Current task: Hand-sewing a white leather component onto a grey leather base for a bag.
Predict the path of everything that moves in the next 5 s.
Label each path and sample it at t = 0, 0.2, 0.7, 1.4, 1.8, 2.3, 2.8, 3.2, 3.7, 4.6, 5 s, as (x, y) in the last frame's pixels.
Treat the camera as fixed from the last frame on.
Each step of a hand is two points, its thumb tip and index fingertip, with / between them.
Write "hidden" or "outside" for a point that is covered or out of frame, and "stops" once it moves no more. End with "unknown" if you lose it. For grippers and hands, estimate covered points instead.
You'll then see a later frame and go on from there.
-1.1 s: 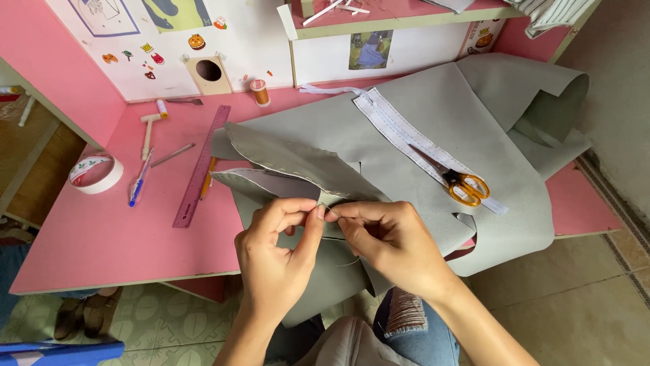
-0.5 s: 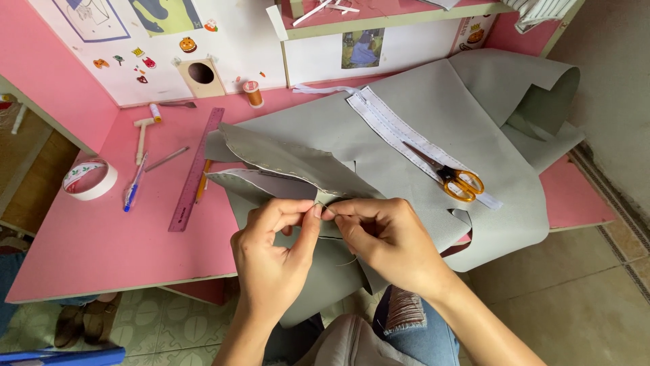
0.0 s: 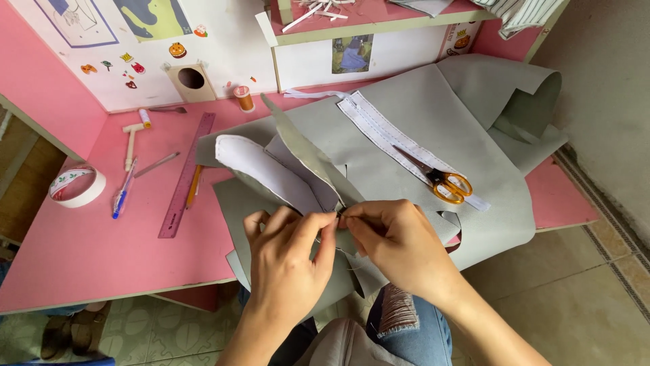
grey and white leather bag piece: (295, 175) (301, 172) (322, 170) (351, 179) (331, 166) (338, 152) (349, 153) (358, 156) (361, 156) (349, 171) (342, 168)
sewing needle with thread: (339, 215) (354, 216) (373, 222) hidden hidden hidden (312, 219) hidden hidden (354, 161) (335, 169)
left hand: (331, 221)/(332, 222) (341, 223)/(348, 218) (352, 226)/(366, 221) (328, 232)/(354, 247) (297, 220)/(301, 210) (292, 229)/(287, 232) (295, 218)/(298, 209) (302, 214)/(306, 216) (297, 219)/(305, 221) (298, 221)/(303, 226) (306, 190)/(297, 170)
right hand: (354, 222)/(344, 241) (358, 222)/(350, 232) (374, 227)/(361, 236) (465, 144)/(458, 132) (341, 202)/(341, 205) (318, 221)/(332, 225) (315, 213)/(319, 230) (330, 203)/(323, 224) (320, 222)/(328, 236) (363, 157)/(358, 161) (342, 172)/(338, 169)

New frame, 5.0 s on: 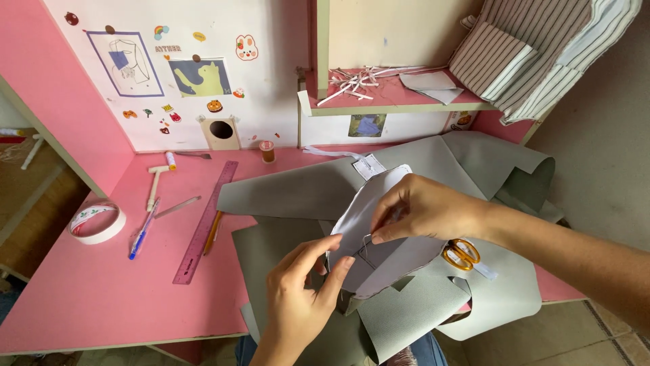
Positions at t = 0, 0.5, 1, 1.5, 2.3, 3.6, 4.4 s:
grey and white leather bag piece: (381, 242) (392, 250) (391, 250) (387, 296) (382, 306) stops
sewing needle with thread: (368, 238) (361, 242) (365, 204) (333, 269) (319, 271) (313, 273) hidden
left hand: (347, 259)/(339, 240) (370, 251)/(373, 247) (376, 298)/(386, 287) (324, 282)/(316, 300) (309, 273)/(312, 263) (306, 280)/(276, 283) (303, 286)/(279, 302)
right hand: (374, 242)/(371, 239) (362, 242)/(358, 242) (364, 203)/(370, 207) (340, 269)/(342, 279) (331, 273)/(333, 281) (321, 270)/(330, 280) (315, 275)/(319, 287)

